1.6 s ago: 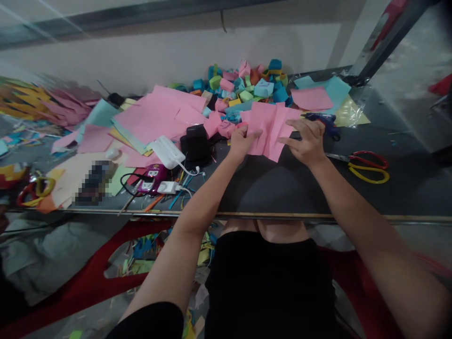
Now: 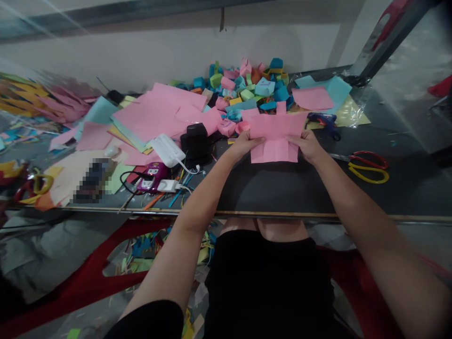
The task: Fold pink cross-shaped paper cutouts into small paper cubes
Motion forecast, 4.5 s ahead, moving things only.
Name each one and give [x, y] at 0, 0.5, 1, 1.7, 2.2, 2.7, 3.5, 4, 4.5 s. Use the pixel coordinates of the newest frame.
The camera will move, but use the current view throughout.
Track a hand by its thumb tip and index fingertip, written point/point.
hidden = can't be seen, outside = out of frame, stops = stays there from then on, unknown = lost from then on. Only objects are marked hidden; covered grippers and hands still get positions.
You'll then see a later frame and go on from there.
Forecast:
creased pink paper sheet: [275, 138] [276, 146] [272, 144] [272, 136] [273, 134] [270, 140] [266, 136] [280, 134] [275, 146]
left hand: [267, 138]/[263, 136] [257, 135]/[259, 137] [265, 132]/[260, 128] [265, 126]/[260, 129] [277, 139]/[270, 135] unknown
right hand: [282, 137]/[283, 137] [298, 125]/[291, 143] [276, 142]/[279, 134] [277, 133]/[278, 140] [277, 133]/[280, 134] [273, 138]/[278, 142] [289, 124]/[280, 127] [277, 135]/[283, 132] [283, 142]/[278, 139]

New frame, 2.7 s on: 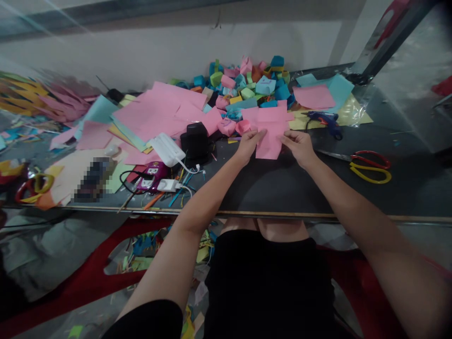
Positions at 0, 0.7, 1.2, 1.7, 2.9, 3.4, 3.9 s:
creased pink paper sheet: [270, 139] [266, 135] [281, 133] [276, 145] [270, 139] [273, 143] [274, 141]
right hand: [274, 137]/[279, 141] [290, 123]/[281, 126] [278, 135]/[283, 131] [284, 142]/[279, 138] [271, 143]/[274, 144] [273, 138]/[277, 138] [277, 132]/[279, 138]

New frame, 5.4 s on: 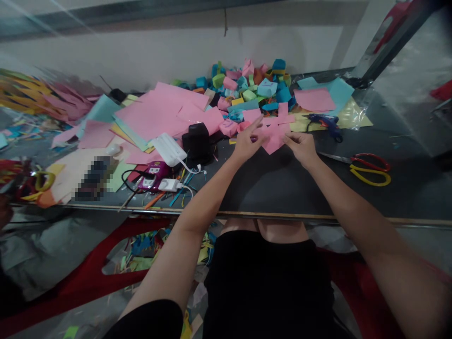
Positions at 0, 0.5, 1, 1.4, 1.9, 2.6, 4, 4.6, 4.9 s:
creased pink paper sheet: [273, 138] [278, 150] [272, 141] [281, 144] [281, 139] [274, 148] stops
left hand: [270, 136]/[269, 118] [274, 159]/[279, 133] unknown
right hand: [278, 135]/[279, 140] [277, 136]/[290, 147] [288, 134]/[289, 147] [291, 127]/[294, 147] [288, 124]/[288, 144] [284, 137]/[279, 148] [282, 138]/[285, 132] [285, 166]/[273, 163] [282, 162]/[279, 164]

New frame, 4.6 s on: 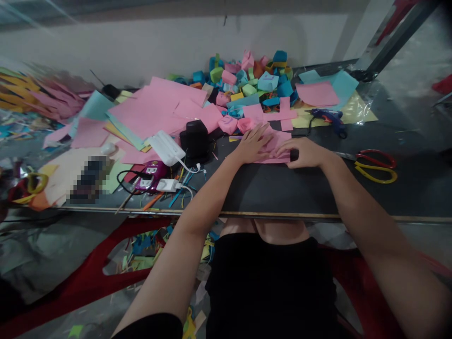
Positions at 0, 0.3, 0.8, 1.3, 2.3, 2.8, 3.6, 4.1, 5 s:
left hand: [272, 157]/[273, 134] [271, 159]/[273, 133] [264, 156]/[267, 151] [265, 153]/[266, 150] [267, 164]/[270, 148] [269, 160]/[270, 150] [266, 159]/[268, 154] [267, 162]/[268, 157] [266, 163]/[269, 150]
right hand: [287, 164]/[275, 161] [285, 160]/[281, 162] [274, 150]/[272, 148] [272, 150]/[271, 144] [273, 149]/[270, 147] [274, 149]/[271, 147] [274, 148]/[274, 148] [271, 152]/[274, 150] [282, 148]/[297, 127]

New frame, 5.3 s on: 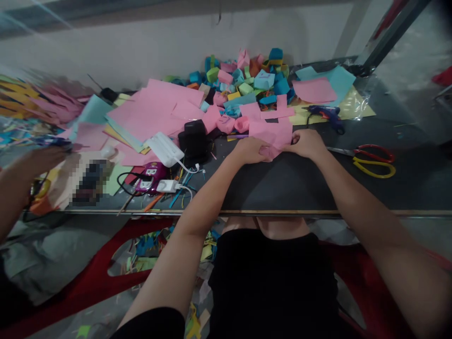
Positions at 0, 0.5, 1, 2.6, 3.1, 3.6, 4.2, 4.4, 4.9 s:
creased pink paper sheet: [272, 139] [277, 117] [279, 121] [279, 120] [279, 121] [279, 136] [279, 149] [278, 149] [276, 143]
left hand: [267, 160]/[269, 146] [269, 120]/[253, 112] [256, 114]/[256, 126] [274, 127]/[261, 124] [274, 130]/[264, 131] [273, 141]/[262, 133] [274, 149]/[264, 132] [267, 147]/[267, 145] [269, 155]/[270, 156]
right hand: [278, 149]/[290, 144] [276, 131]/[284, 122] [284, 119]/[286, 126] [281, 126]/[286, 132] [277, 128]/[281, 126] [283, 129]/[299, 110] [277, 149]/[276, 146] [277, 149]/[276, 146] [275, 147]/[271, 145]

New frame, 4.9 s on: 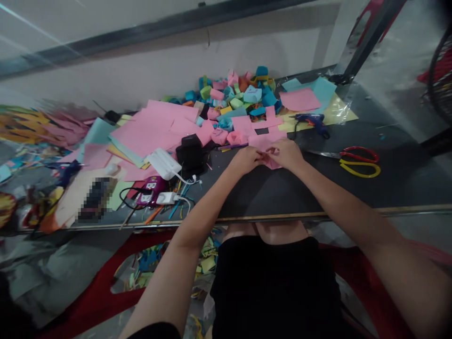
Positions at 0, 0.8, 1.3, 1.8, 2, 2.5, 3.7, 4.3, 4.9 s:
left hand: [263, 161]/[264, 163] [252, 161]/[254, 159] [250, 160]/[251, 161] [251, 160]/[254, 157] [251, 160]/[253, 157] [251, 160]/[255, 156] [266, 159]/[266, 158] [267, 161]/[270, 153] [267, 161]/[270, 154]
right hand: [268, 154]/[264, 153] [266, 155]/[259, 155] [257, 156]/[252, 156] [259, 157]/[256, 158] [260, 158]/[257, 159] [268, 162]/[267, 167] [276, 153]/[272, 150] [275, 151]/[272, 149] [273, 153]/[266, 152]

